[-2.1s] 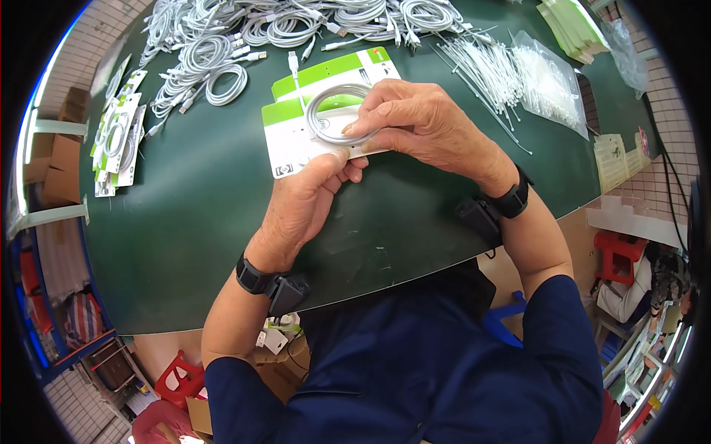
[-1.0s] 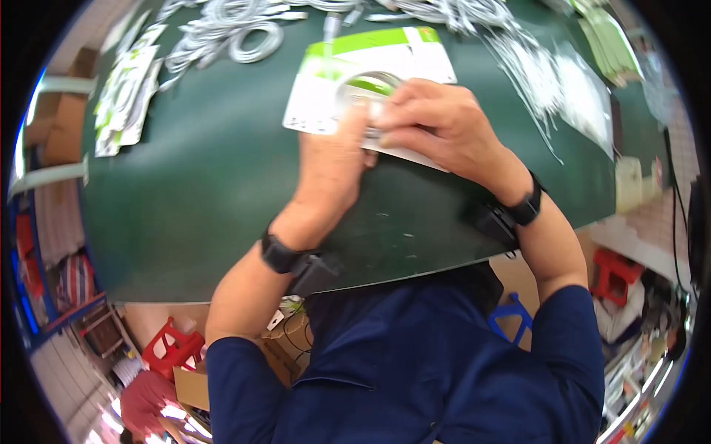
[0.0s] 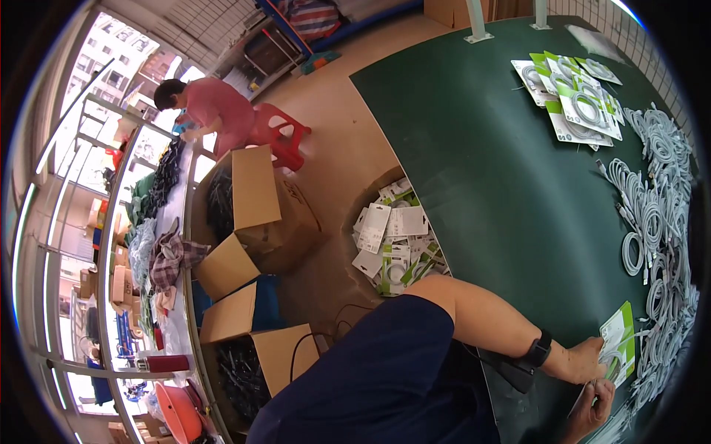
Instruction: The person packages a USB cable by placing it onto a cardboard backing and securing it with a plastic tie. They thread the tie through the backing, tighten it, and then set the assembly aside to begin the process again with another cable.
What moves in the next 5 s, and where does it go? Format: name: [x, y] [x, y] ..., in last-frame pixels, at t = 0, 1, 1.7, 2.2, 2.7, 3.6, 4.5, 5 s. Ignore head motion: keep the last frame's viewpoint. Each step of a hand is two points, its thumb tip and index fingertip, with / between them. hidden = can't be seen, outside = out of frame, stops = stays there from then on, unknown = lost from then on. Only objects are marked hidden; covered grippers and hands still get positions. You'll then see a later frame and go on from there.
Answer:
green and white cardboard backing card: [608, 357] [610, 361] [581, 374] [581, 369] [581, 367] [603, 368] [607, 365] [617, 368]
coiled white USB cable: [612, 357] [615, 360] [591, 367] [590, 364] [590, 361] [607, 369] [613, 364] [620, 371]
left hand: [596, 369]/[607, 353] [601, 366]/[607, 354] [589, 364]/[588, 362] [592, 356]/[591, 357] [589, 355]/[593, 348] [598, 361]/[600, 351] [604, 357]/[610, 347] [614, 364]/[616, 363]
right hand: [589, 384]/[596, 382] [594, 384]/[598, 381] [577, 386]/[581, 378] [575, 381]/[580, 376] [572, 379]/[578, 375] [605, 426]/[610, 424] [622, 427]/[620, 429] unknown

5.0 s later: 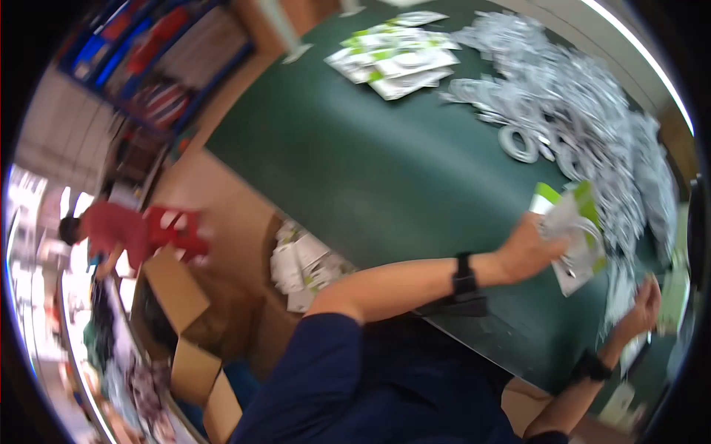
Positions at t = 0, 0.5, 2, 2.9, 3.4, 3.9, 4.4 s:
green and white cardboard backing card: [574, 239] [547, 261] [538, 344] [537, 347] [536, 348] [534, 347] [564, 227]
coiled white USB cable: [580, 239] [537, 271] hidden hidden hidden hidden [562, 237]
white plastic zip tie: hidden [604, 247] [588, 298] [587, 300] [573, 303] [551, 313] [535, 267]
left hand: [567, 239]/[570, 236] [535, 268]/[545, 246] [518, 330]/[554, 328] [521, 336]/[556, 330] [520, 334]/[555, 329] [520, 331]/[553, 327] [560, 244]/[564, 223]
right hand: [647, 281]/[648, 276] [609, 244]/[606, 242] [588, 301]/[594, 291] [589, 302]/[591, 292] [574, 304]/[579, 298] [552, 323]/[558, 316] [605, 259]/[613, 250]

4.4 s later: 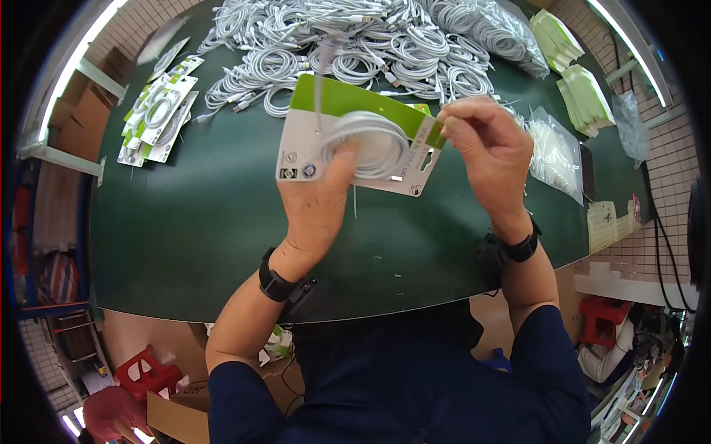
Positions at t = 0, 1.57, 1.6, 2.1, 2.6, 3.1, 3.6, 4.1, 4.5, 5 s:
green and white cardboard backing card: [358, 135] [403, 95] [399, 92] [406, 88] [377, 105] [369, 119] [365, 117] [368, 118] stops
coiled white USB cable: [364, 145] [411, 93] [407, 91] [409, 89] [390, 109] [369, 121] [362, 120] [366, 122] stops
white plastic zip tie: [354, 198] hidden hidden hidden hidden [377, 176] [371, 188] [370, 177] stops
left hand: [366, 154]/[355, 132] [389, 108]/[390, 107] [388, 108]/[388, 107] [400, 104]/[394, 112] [380, 121]/[385, 126] [361, 126]/[336, 101] [356, 125]/[347, 109] [358, 124]/[349, 106] [359, 127]/[352, 109] [360, 123]/[344, 103]
right hand: [443, 124]/[446, 108] [412, 130]/[409, 123] [412, 130]/[410, 122] [419, 119]/[417, 109] [393, 146]/[386, 141] [384, 178]/[385, 169] [373, 196]/[377, 188] [372, 190]/[377, 186] [370, 197]/[377, 192] [374, 179]/[385, 174]

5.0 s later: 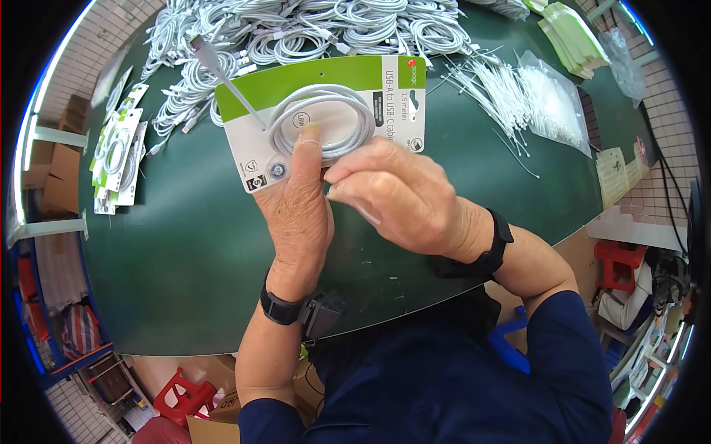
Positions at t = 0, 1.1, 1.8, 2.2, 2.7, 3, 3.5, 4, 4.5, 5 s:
green and white cardboard backing card: [323, 118] [350, 126] [335, 121] [336, 120] [338, 122] [340, 123] [348, 131] [350, 136] [357, 135] [335, 129]
coiled white USB cable: [321, 123] [348, 125] [335, 123] [335, 123] [339, 125] [340, 126] [349, 134] [344, 141] [349, 137] [332, 129]
white plastic zip tie: [331, 186] [350, 168] [358, 183] [359, 185] [358, 187] [358, 185] [358, 185] [348, 187] [358, 176] [340, 170]
left hand: [308, 123]/[287, 102] [339, 132]/[328, 117] [323, 128]/[309, 112] [327, 127]/[313, 114] unknown
right hand: [341, 188]/[350, 185] [375, 161]/[351, 156] [380, 170]/[364, 171] [379, 164]/[362, 166] [375, 165]/[360, 167] [376, 161]/[361, 163] [372, 174]/[361, 167] [363, 183]/[360, 174] [367, 167]/[365, 160] [386, 136]/[384, 119]

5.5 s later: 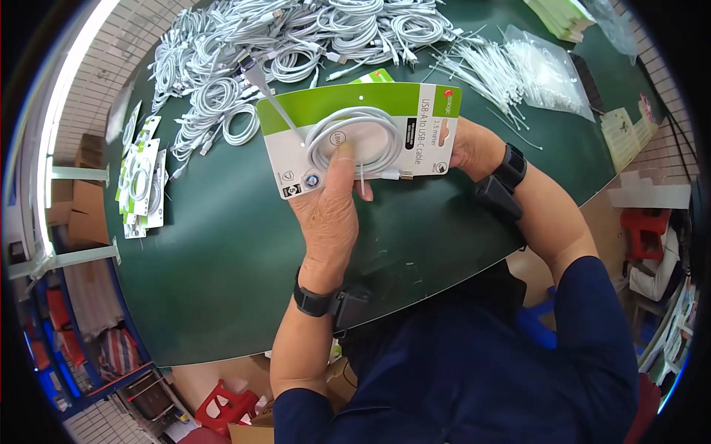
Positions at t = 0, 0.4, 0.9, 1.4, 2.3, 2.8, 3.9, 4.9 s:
green and white cardboard backing card: [359, 135] [366, 138] [379, 138] [380, 160] [363, 144] [373, 163] [386, 159] [383, 159]
coiled white USB cable: [354, 141] [360, 143] [371, 139] [374, 168] [352, 149] [360, 172] [378, 162] [378, 167]
white plastic zip tie: [362, 180] [371, 179] [376, 172] [370, 109] hidden hidden hidden hidden
left hand: [348, 143]/[329, 123] [355, 146]/[335, 124] [368, 152]/[346, 124] [374, 171]/[366, 151] [325, 151]/[273, 109] [336, 168]/[345, 122] [355, 165]/[356, 151] [354, 166]/[356, 158]
right hand: [419, 123]/[381, 118] [420, 125]/[377, 128] [403, 141]/[387, 118] [368, 126]/[374, 130] [383, 123]/[367, 105] [378, 151]/[361, 127] [393, 148]/[395, 137] [395, 150]/[405, 140]

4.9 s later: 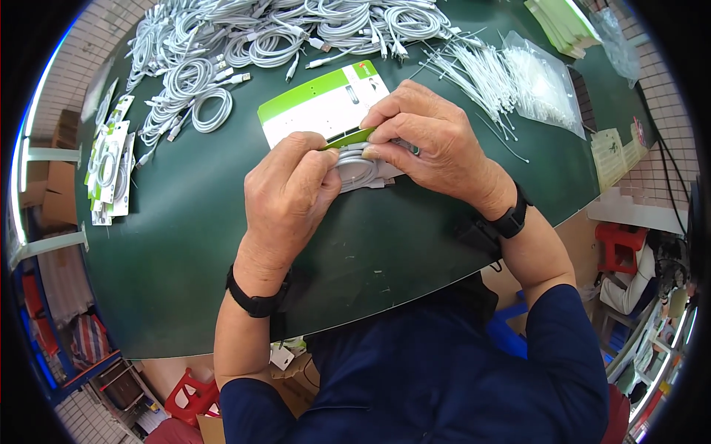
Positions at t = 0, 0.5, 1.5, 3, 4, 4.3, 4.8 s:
green and white cardboard backing card: [359, 160] [368, 161] [383, 164] [404, 178] [404, 181] [406, 180] [402, 184]
coiled white USB cable: [352, 168] [352, 175] [369, 177] [388, 189] stops
white plastic zip tie: hidden [346, 141] [369, 142] [384, 154] hidden hidden hidden
white plastic zip tie: hidden hidden [443, 69] [376, 132] [382, 193] [383, 206] [396, 170]
left hand: [327, 165]/[329, 157] [323, 175]/[325, 170] [341, 177]/[345, 174] [359, 188]/[365, 182] [358, 189]/[363, 185] [365, 187]/[366, 187] [364, 179]/[365, 171]
right hand: [373, 150]/[385, 141] [442, 84]/[446, 71] [460, 68]/[458, 65] [374, 108]/[375, 119] [371, 155]/[372, 158] [378, 155]/[374, 155] [377, 153]/[368, 149]

